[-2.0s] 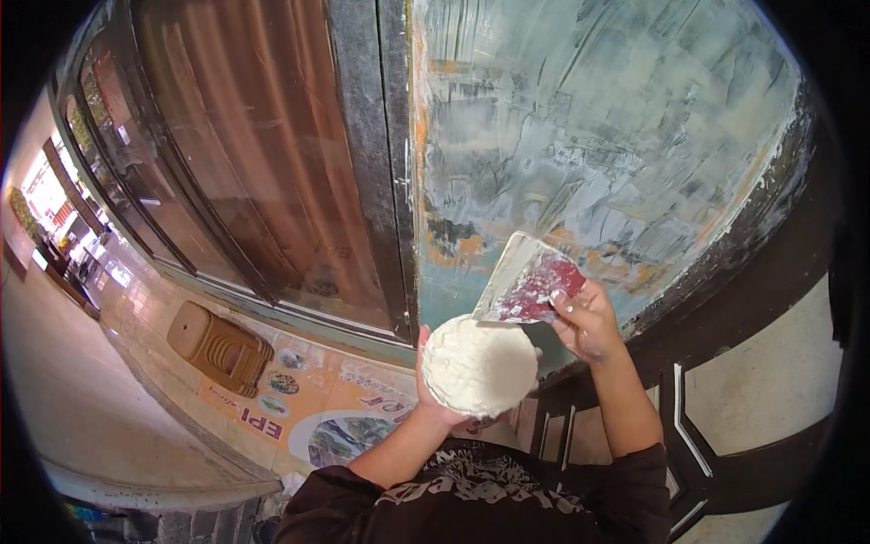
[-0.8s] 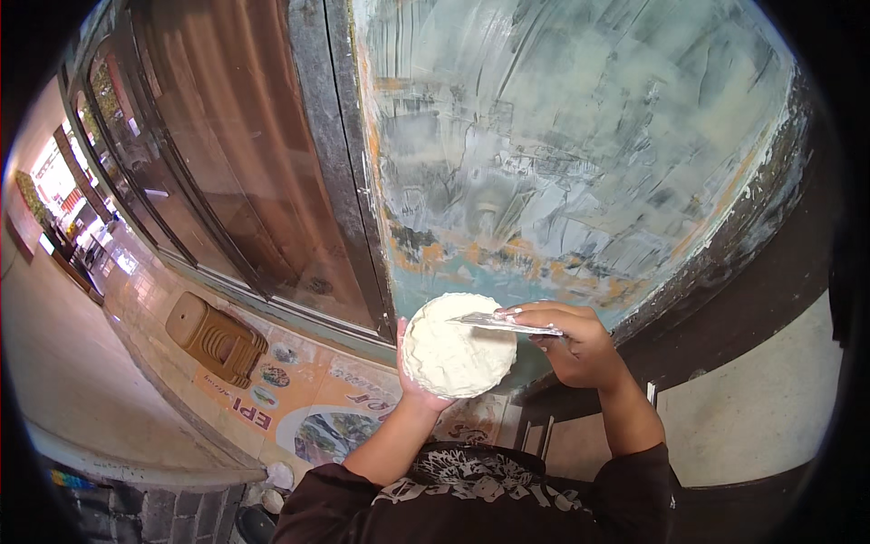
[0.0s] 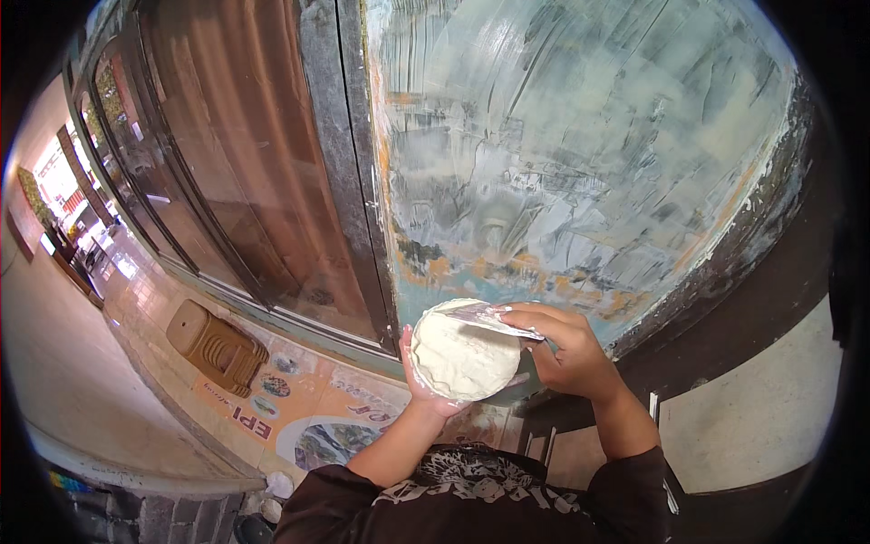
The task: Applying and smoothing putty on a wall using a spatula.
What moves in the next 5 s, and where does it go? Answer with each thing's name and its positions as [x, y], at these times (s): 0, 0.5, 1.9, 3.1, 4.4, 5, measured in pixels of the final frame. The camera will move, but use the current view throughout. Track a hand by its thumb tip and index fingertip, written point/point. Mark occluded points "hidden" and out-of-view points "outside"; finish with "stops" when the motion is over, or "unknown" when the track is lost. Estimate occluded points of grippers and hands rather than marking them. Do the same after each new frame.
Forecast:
round tub of white putty: [465, 350] [447, 340] [435, 330] [467, 305] [447, 315] [432, 318]
red putty spatula: [495, 321] [463, 320] [447, 340] [565, 198] [641, 54] [646, 49]
left hand: [402, 325]/[464, 302] [387, 320]/[445, 294] [370, 310]/[437, 281] [394, 279]/[472, 251] [381, 289]/[449, 263] [371, 293]/[438, 273]
right hand: [534, 338]/[503, 320] [495, 358]/[469, 330] [480, 371]/[452, 354] [587, 227]/[573, 199] [624, 95]/[619, 50] [633, 89]/[624, 42]

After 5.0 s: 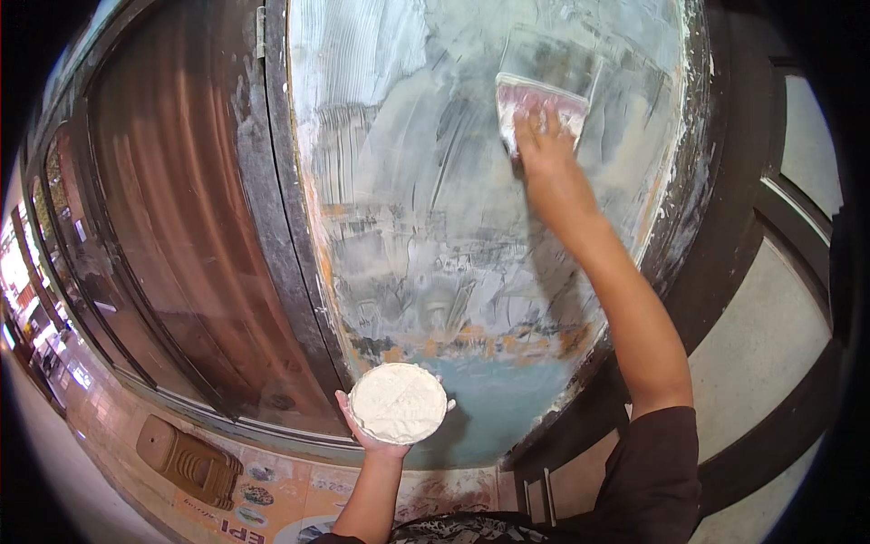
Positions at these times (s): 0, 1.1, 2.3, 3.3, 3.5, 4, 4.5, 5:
round tub of white putty: [398, 403] [383, 416] [371, 424] [388, 422] [383, 417] [400, 426] [394, 444] [395, 451]
red putty spatula: [541, 113] [587, 80] [572, 116] [569, 98] [564, 117] [515, 249] [539, 205] [560, 97]
left hand: [336, 392]/[394, 361] [322, 405]/[378, 374] [311, 418]/[361, 384] [330, 411]/[383, 382] [328, 408]/[380, 379] [343, 415]/[398, 388] [334, 439]/[387, 403] unknown
right hand: [535, 153]/[521, 112] [585, 127]/[571, 81] [576, 165]/[570, 115] [565, 136]/[552, 96] [555, 157]/[543, 117] [514, 283]/[506, 246] [533, 248]/[524, 208] [545, 134]/[539, 95]

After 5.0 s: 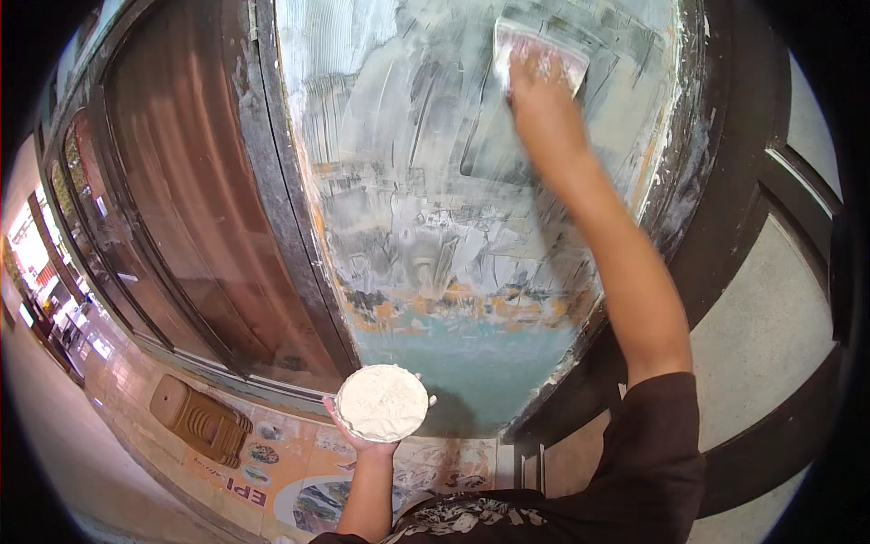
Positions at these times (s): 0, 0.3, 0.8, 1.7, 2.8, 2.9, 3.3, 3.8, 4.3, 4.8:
round tub of white putty: [376, 403] [376, 408] [383, 407] [375, 398] [371, 407] [365, 416] [367, 425] [380, 418] [380, 412] [368, 400]
red putty spatula: [538, 57] [477, 231] [472, 192] [512, 189] [478, 208] [471, 184] [491, 103] [559, 30] [489, 212] [488, 142]
right hand: [525, 94]/[517, 56] [471, 267]/[461, 232] [471, 232]/[459, 200] [520, 233]/[508, 191] [469, 245]/[459, 209] [468, 230]/[453, 187] [480, 136]/[471, 105] [551, 69]/[542, 28] [501, 236]/[488, 198] [492, 180]/[483, 145]

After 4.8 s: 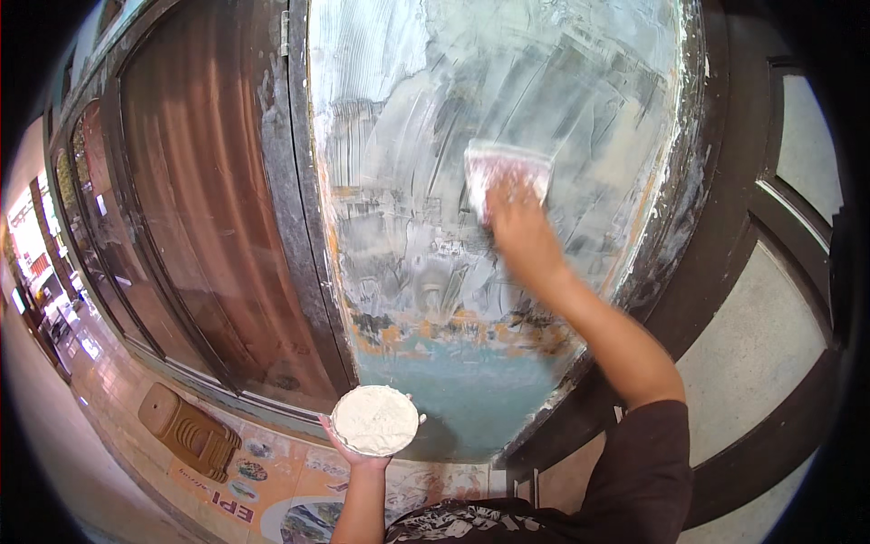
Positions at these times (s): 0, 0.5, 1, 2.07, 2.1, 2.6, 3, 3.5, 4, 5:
round tub of white putty: [375, 420] [366, 400] [349, 372] [339, 316] [337, 320] [421, 378] [440, 404] [437, 408] [437, 408] [435, 423]
red putty spatula: [507, 177] [556, 93] [617, 80] [504, 291] [503, 279] [499, 289] [468, 312] [455, 333] [449, 354] [456, 368]
left hand: [320, 415]/[368, 383] [312, 386]/[362, 361] [290, 358]/[347, 331] [268, 312]/[320, 273] [269, 317]/[321, 275] [350, 350]/[424, 319] [368, 374]/[449, 344] [366, 381]/[442, 354] [365, 386]/[422, 362] [369, 393]/[434, 369]
right hand: [508, 213]/[502, 179] [551, 139]/[542, 102] [610, 133]/[599, 89] [513, 317]/[503, 286] [518, 309]/[510, 276] [522, 304]/[511, 283] [491, 324]/[477, 304] [477, 346]/[465, 325] [485, 361]/[459, 348] [503, 380]/[473, 379]

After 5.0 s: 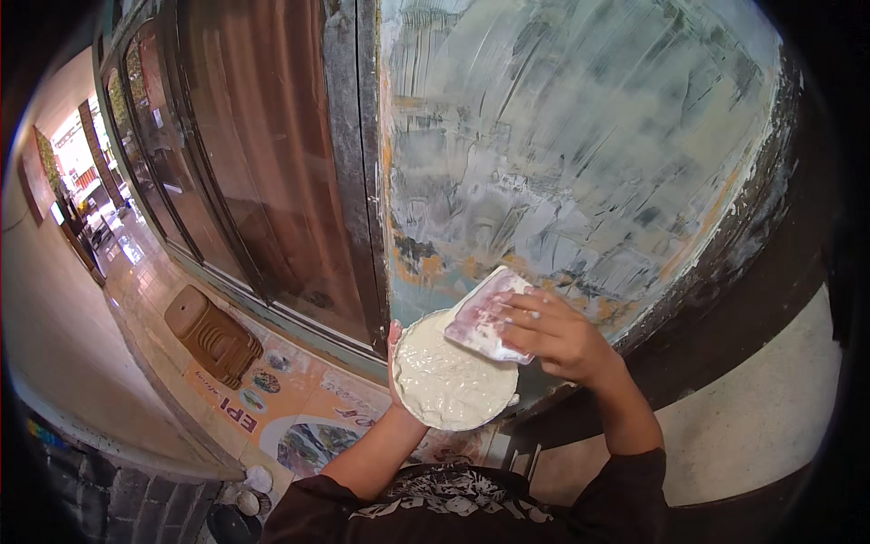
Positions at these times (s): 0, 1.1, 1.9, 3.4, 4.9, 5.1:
round tub of white putty: [454, 369] [439, 366] [448, 350] [391, 319] [426, 315] [423, 317]
red putty spatula: [491, 314] [533, 283] [549, 305] [408, 327] [490, 251] [452, 298]
left hand: [392, 320]/[468, 310] [378, 319]/[462, 311] [381, 307]/[463, 293] [341, 282]/[399, 272] [372, 273]/[432, 263] [370, 274]/[430, 266]
right hand: [538, 341]/[507, 331] [555, 300]/[547, 270] [551, 339]/[553, 315] [466, 352]/[412, 335] [514, 276]/[504, 240] [508, 309]/[480, 279]

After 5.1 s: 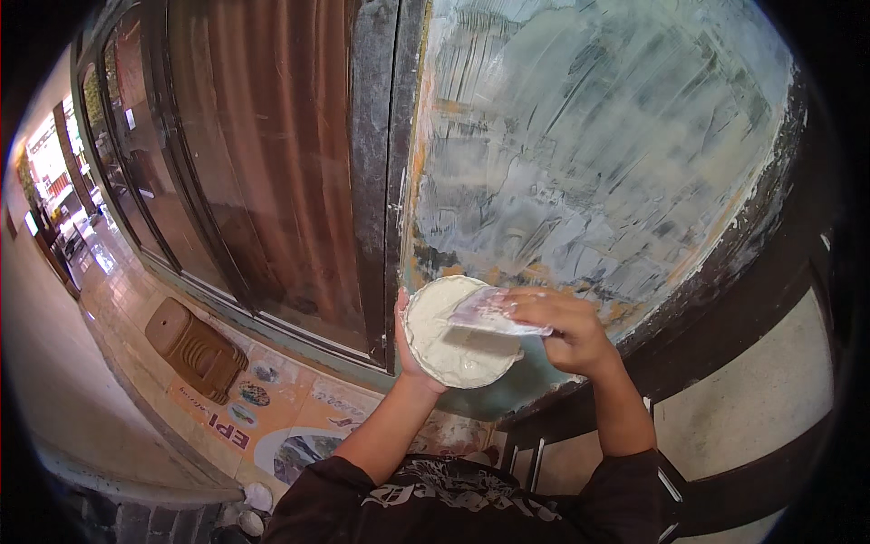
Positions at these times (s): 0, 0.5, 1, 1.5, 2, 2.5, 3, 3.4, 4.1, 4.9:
round tub of white putty: [461, 332] [449, 335] [444, 334] [440, 337] [439, 340] [458, 326] [471, 350] [461, 329] [440, 308] hidden
red putty spatula: [496, 313] [464, 318] [437, 334] [451, 348] [462, 351] [511, 288] [531, 276] [519, 300] [487, 105] [479, 25]
left hand: [400, 290]/[466, 279] [388, 299]/[450, 283] [383, 301]/[443, 286] [383, 300]/[441, 288] [379, 303]/[439, 290] [386, 293]/[456, 277] [408, 312]/[489, 301] [392, 294]/[472, 275] [365, 282]/[448, 260] unknown
right hand: [548, 320]/[527, 294] [498, 348]/[471, 326] [488, 350]/[458, 335] [500, 361]/[465, 354] [509, 365]/[472, 359] [533, 305]/[520, 281] [551, 295]/[541, 264] [541, 316]/[528, 286] [543, 168]/[507, 101] [457, 60]/[456, 22]

